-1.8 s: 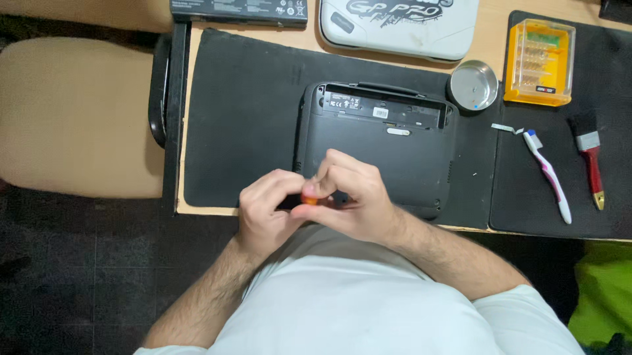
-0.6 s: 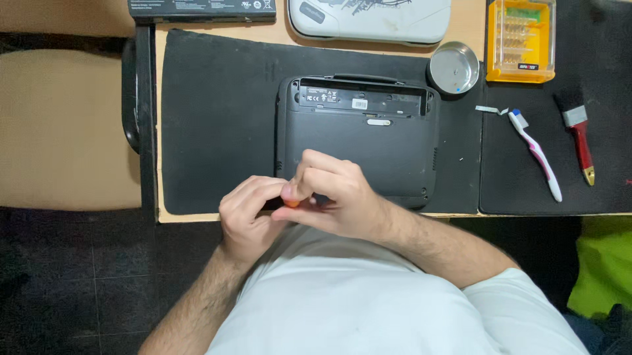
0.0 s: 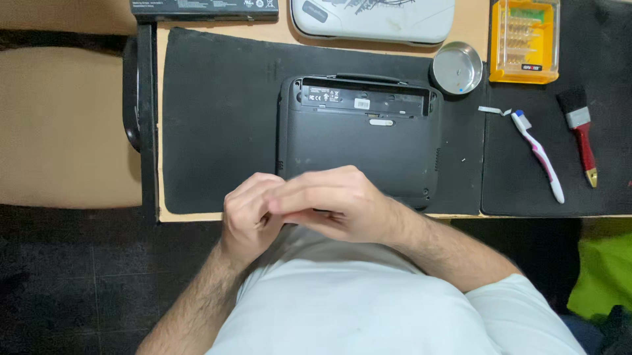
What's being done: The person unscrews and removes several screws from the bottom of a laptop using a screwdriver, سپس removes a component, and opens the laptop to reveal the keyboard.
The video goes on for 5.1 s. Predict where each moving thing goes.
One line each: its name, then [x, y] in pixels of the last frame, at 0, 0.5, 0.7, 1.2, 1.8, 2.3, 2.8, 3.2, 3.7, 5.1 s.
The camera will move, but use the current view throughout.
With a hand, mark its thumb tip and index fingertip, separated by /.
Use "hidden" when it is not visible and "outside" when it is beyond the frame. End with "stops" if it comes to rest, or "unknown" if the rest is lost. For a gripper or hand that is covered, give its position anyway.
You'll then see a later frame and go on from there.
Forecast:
orange screwdriver: [293, 203] [294, 205] [294, 205] [289, 214] [509, 167] [527, 154] [534, 154] [453, 197] [435, 207] [434, 205]
tiny screw: [463, 160] [463, 160] [463, 160] [463, 160] [474, 156] [480, 154] [476, 159] [411, 197] [401, 198] [402, 199]
left hand: [294, 194]/[291, 199] [304, 202]/[299, 194] [305, 212]/[298, 195] [303, 208]/[296, 200] [343, 206]/[330, 175] [389, 156]/[386, 133] [370, 156]/[371, 145] [366, 187]/[364, 187] [392, 211]/[376, 208] [389, 207]/[388, 206]
right hand: [274, 214]/[268, 216] [276, 214]/[284, 206] [277, 221]/[281, 205] [276, 220]/[272, 216] [522, 168]/[524, 160] [517, 147]/[535, 149] [529, 145]/[545, 149] [437, 197]/[462, 188] [417, 206]/[443, 198] [413, 204]/[437, 195]

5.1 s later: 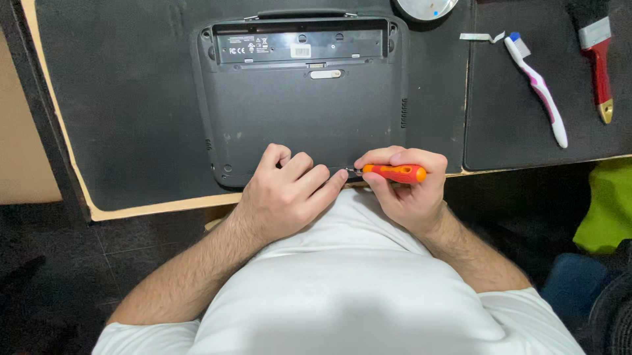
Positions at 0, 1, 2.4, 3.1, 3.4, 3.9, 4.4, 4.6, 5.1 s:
orange screwdriver: [391, 173] [396, 178] [392, 171] [393, 172] [382, 176] [375, 176] [374, 186] [365, 194] [368, 181]
left hand: [338, 179]/[340, 176] [337, 180]/[336, 179] [336, 177]/[335, 177] [337, 177]/[335, 178] [347, 181]/[343, 173] [370, 179]/[364, 170] [376, 191]/[361, 179] [377, 198]/[356, 184] [371, 188]/[357, 178]
right hand: [366, 173]/[394, 160] [372, 175]/[398, 164] [369, 172]/[395, 161] [369, 172]/[393, 160] [352, 175]/[377, 164] [347, 177]/[371, 158] [351, 198]/[360, 177] [351, 209]/[360, 194] [357, 192]/[372, 176]

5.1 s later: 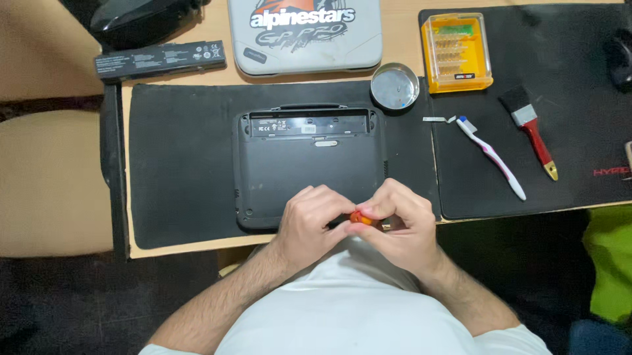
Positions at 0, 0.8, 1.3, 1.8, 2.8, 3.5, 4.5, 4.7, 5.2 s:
orange screwdriver: [360, 218] [366, 218] [365, 225] [368, 236] [362, 231] [361, 227] [398, 152] [401, 150] [409, 143]
left hand: [363, 223]/[353, 219] [365, 220]/[357, 216] [361, 218]/[358, 225] [361, 221]/[356, 230] [359, 221]/[354, 227] [360, 222]/[357, 223] [336, 215]/[333, 204] [303, 192]/[302, 189] [144, 104]/[107, 68]
right hand: [352, 225]/[363, 213] [355, 224]/[367, 215] [352, 235]/[362, 221] [352, 239]/[352, 232] [345, 241]/[354, 224] [349, 234]/[359, 221] [389, 151]/[392, 136] [350, 159]/[350, 144] [215, 92]/[191, 56]

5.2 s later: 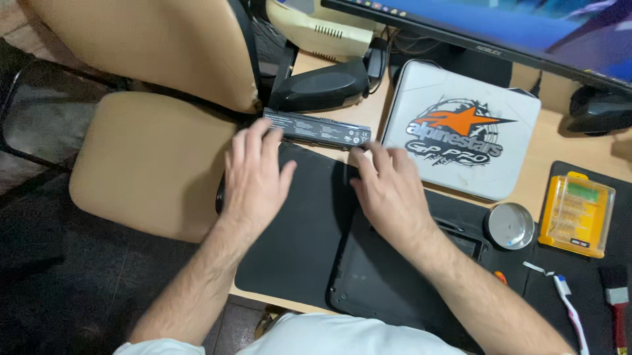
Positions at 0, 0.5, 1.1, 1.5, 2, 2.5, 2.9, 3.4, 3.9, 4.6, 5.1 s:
black laptop: [407, 271] [407, 271] [407, 271] [407, 271] [407, 271] [407, 271] [407, 271] [407, 271] [407, 271] [444, 333] [390, 261]
black laptop battery: [316, 130] [307, 147] [424, 224] [432, 247] [425, 242] [425, 237] [430, 233] [426, 233] [426, 233] hidden hidden
left hand: [290, 164]/[280, 132] [281, 154]/[269, 126] [363, 215]/[359, 193] [381, 250]/[374, 224] [374, 242]/[368, 218] [376, 231]/[374, 213] [410, 261]/[414, 245] [411, 273]/[411, 245] [384, 262]/[355, 226] outside/[455, 348] [418, 351]/[471, 291]
right hand: [356, 179]/[356, 150] [359, 167]/[355, 143] [482, 236]/[495, 207] [479, 275]/[497, 243] [468, 270]/[489, 245] [469, 262]/[486, 238] [457, 276]/[457, 256] [453, 280]/[451, 262] [464, 303]/[484, 274] outside/[458, 258] [448, 286]/[456, 249]

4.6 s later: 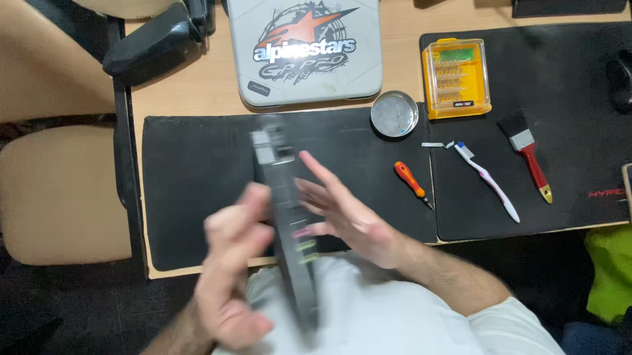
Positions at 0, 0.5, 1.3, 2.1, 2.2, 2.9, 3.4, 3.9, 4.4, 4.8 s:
orange screwdriver: [412, 183] [412, 183] [426, 181] [514, 160] [521, 155] stops
black laptop: [289, 227] [286, 193] [217, 198] stops
round metal tin: [394, 114] [394, 114] [394, 114] [478, 164] [486, 156] [493, 153] stops
white and pink toothbrush: [488, 179] [488, 179] [488, 179] [488, 179] [504, 169] [514, 166] stops
white laptop with Alpinestars sticker: [305, 44] [305, 44] [305, 44] [305, 44] [305, 44] [305, 44] [310, 43] [418, 174] [398, 192] [375, 183]
left hand: [263, 326]/[266, 230] [335, 262]/[347, 187] [376, 159]/[389, 130] [466, 184]/[464, 184] [475, 177]/[472, 175] [291, 93]/[286, 85] [259, 95]/[242, 70] [348, 219]/[338, 181] [337, 246]/[312, 183] [335, 248]/[334, 194]
right hand: [380, 228]/[304, 157] [347, 194]/[353, 159] [431, 188]/[435, 181] [521, 168]/[529, 161] [525, 164]/[537, 156] [392, 129]/[406, 93] [356, 84]/[382, 37] [485, 219]/[499, 186] [462, 229]/[474, 199] [431, 215]/[446, 181]

